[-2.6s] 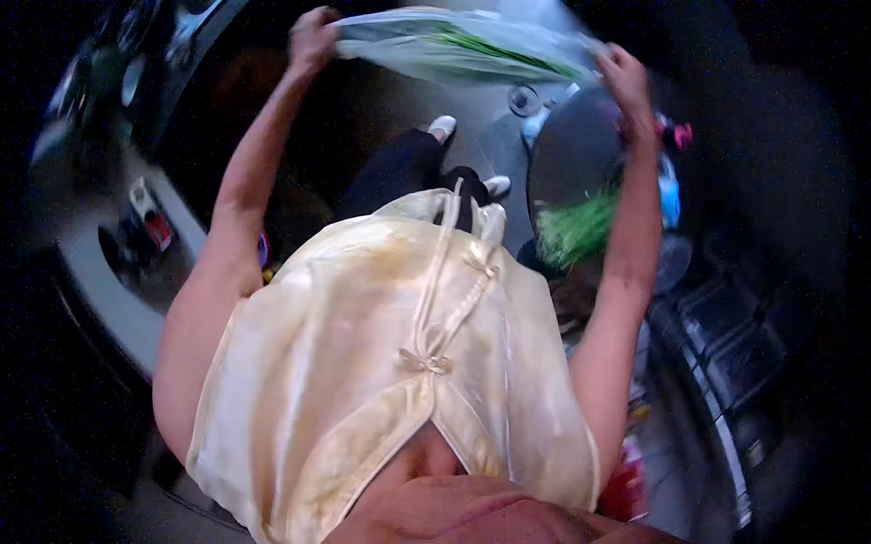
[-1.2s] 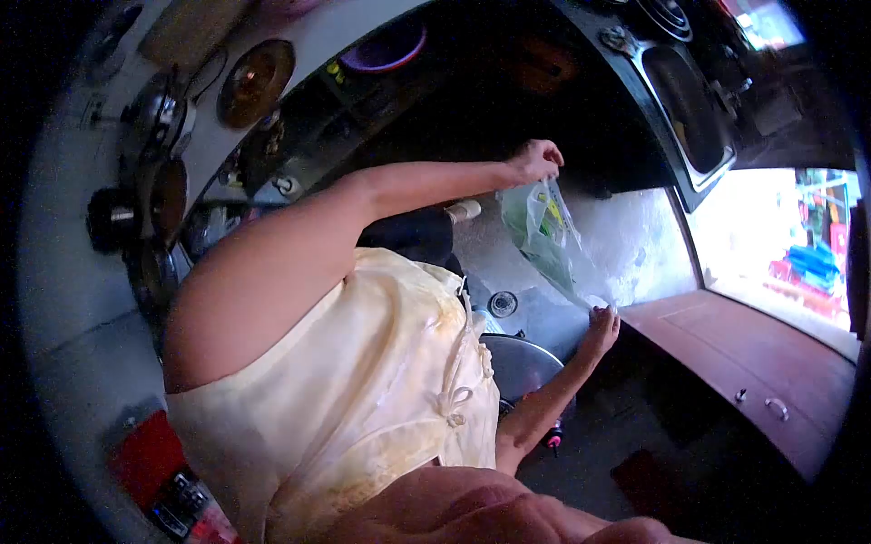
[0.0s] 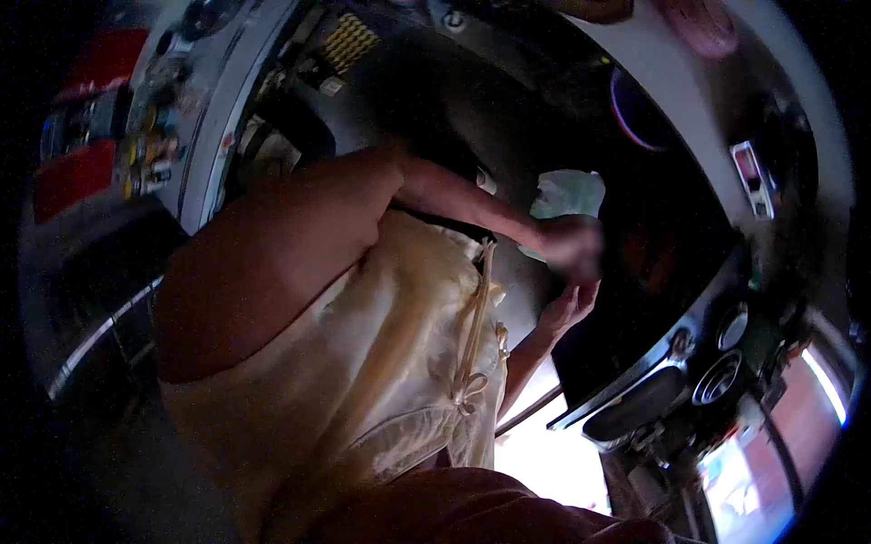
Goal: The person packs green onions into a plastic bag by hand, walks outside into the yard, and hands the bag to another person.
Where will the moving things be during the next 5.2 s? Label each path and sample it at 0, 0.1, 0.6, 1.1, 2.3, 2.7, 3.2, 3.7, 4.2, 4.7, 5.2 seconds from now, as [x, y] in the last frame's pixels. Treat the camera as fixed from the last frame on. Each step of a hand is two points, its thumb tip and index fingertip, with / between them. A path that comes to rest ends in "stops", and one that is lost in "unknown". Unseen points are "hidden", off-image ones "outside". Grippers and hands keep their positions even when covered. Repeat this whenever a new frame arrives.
clear plastic bag of green onions: [566, 204] [556, 192] [399, 119] [357, 95] [391, 122] [382, 124] [354, 153] [316, 194] [328, 308] [372, 421] [382, 442]
left hand: [584, 265]/[585, 261] [580, 240]/[580, 235] [439, 116]/[443, 109] [331, 110]/[334, 106] [400, 156]/[403, 155] [392, 151]/[390, 149] [346, 155]/[345, 154] [287, 243]/[285, 241] [312, 393]/[306, 389] [387, 486]/[379, 480] [422, 494]/[417, 490]
right hand: [581, 271]/[585, 265] [572, 251]/[576, 244] [458, 130]/[459, 124] [395, 93]/[405, 93] [420, 124]/[425, 123] [424, 122]/[426, 122] [397, 111]/[398, 116] [331, 118]/[337, 115] [308, 218]/[311, 214] [324, 358]/[330, 352] [321, 383]/[324, 381]

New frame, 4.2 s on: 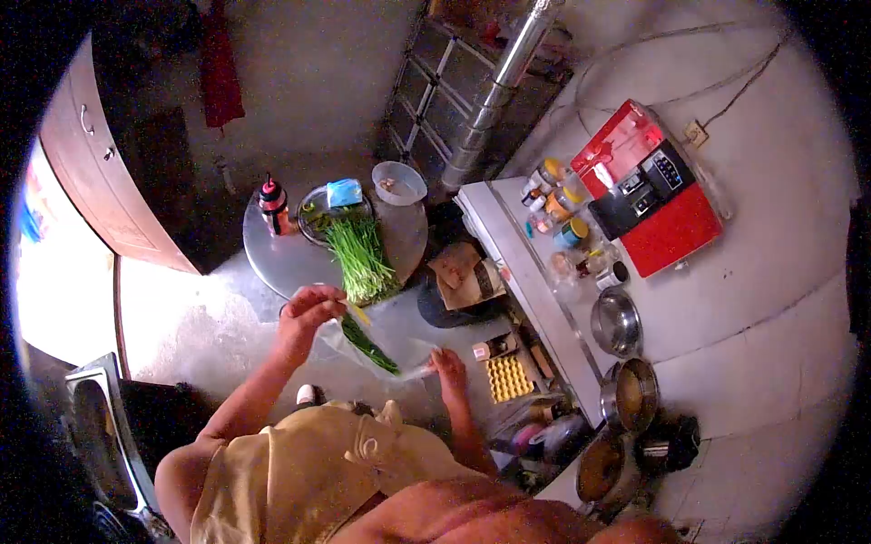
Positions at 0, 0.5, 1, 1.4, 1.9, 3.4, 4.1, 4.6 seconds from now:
clear plastic bag of green onions: [370, 345] [249, 303] [210, 265] [224, 284] [234, 293] [223, 205] [245, 164] [246, 177]
left hand: [328, 306]/[332, 297] [175, 263]/[184, 252] [135, 257]/[139, 248] [161, 267]/[163, 262] [165, 317]/[163, 314] [167, 236]/[165, 236] [217, 172]/[218, 172] [236, 153]/[237, 144]
right hand: [434, 357]/[434, 356] [328, 295]/[326, 300] [301, 248]/[300, 251] [309, 257]/[305, 251] [271, 231]/[264, 227] [249, 157]/[246, 156] [242, 172]/[244, 154] [228, 183]/[227, 176]

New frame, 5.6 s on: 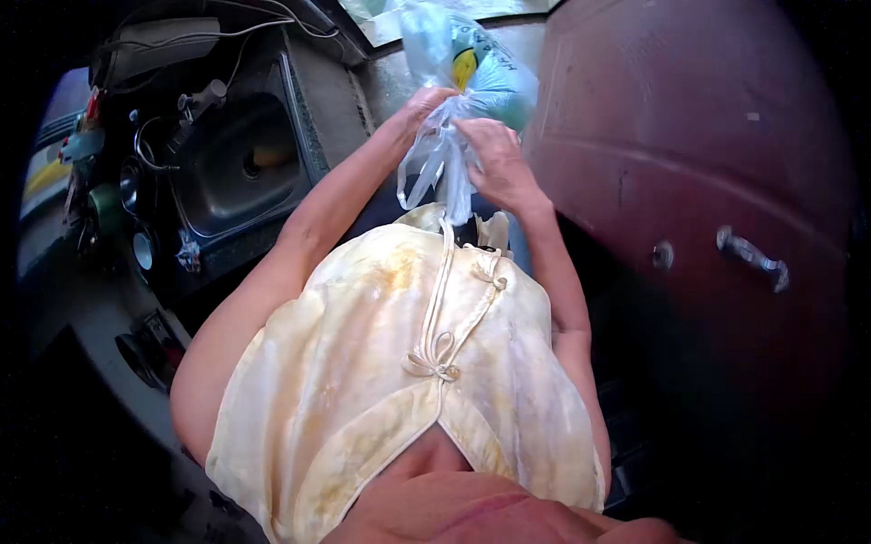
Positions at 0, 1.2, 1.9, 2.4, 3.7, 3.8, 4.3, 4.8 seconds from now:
clear plastic bag of green onions: [470, 71] outside outside hidden hidden hidden outside hidden
left hand: [460, 96]/[464, 100] outside outside unknown
right hand: [482, 152]/[468, 125] outside outside unknown

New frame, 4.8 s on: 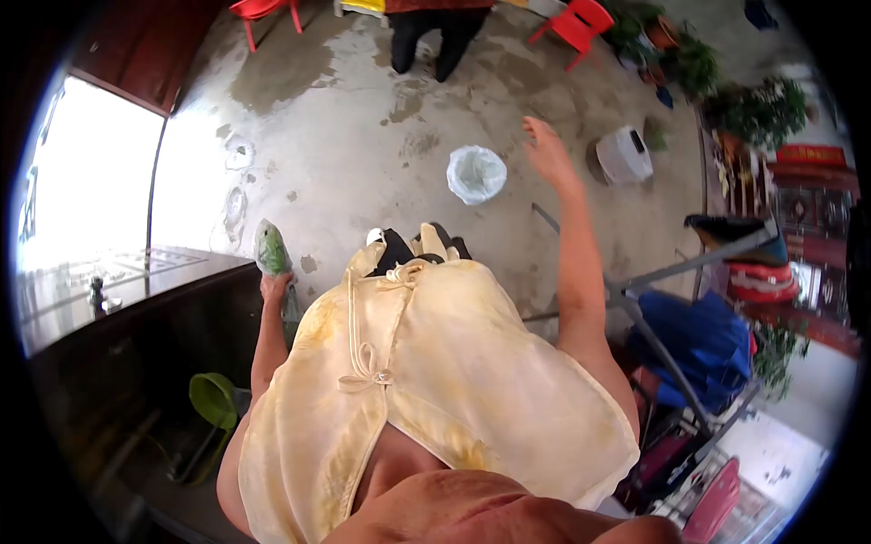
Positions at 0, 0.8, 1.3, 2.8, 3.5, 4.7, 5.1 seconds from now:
clear plastic bag of green onions: [275, 261] [354, 112] [408, 35] [551, 11] outside outside outside
left hand: [289, 277]/[275, 271] [337, 147]/[329, 131] [385, 68]/[385, 58] [531, 30]/[526, 30] outside outside [593, 4]/[592, 4]
right hand: [533, 137]/[529, 121] [515, 236]/[513, 237] [524, 177]/[521, 179] [642, 87]/[639, 88] [658, 62]/[655, 64] [645, 39]/[643, 41] [653, 94]/[652, 94]

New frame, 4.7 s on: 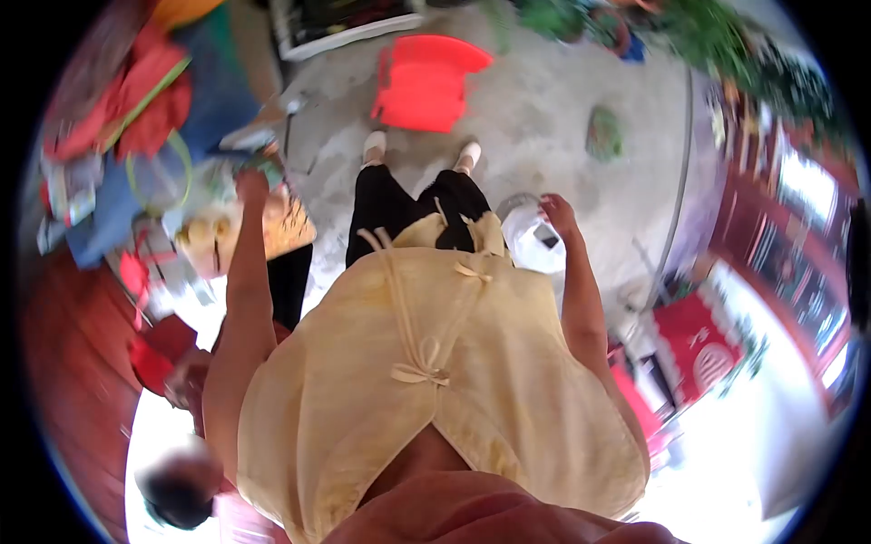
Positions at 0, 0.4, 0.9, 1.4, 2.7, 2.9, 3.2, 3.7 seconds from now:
clear plastic bag of green onions: [234, 178] [314, 168] hidden hidden hidden hidden hidden hidden
left hand: [263, 175]/[257, 173] [420, 143]/[421, 127] [611, 109]/[604, 105] [708, 246]/[689, 258] [445, 410]/[441, 411] [432, 430]/[429, 430] [425, 435]/[422, 436] [410, 445]/[407, 445]
right hand: [545, 203]/[542, 198] [561, 241]/[563, 231] [600, 278]/[598, 271] [625, 333]/[629, 320] [320, 392]/[320, 390] [307, 375]/[307, 374] [304, 384]/[304, 381] [316, 430]/[316, 426]

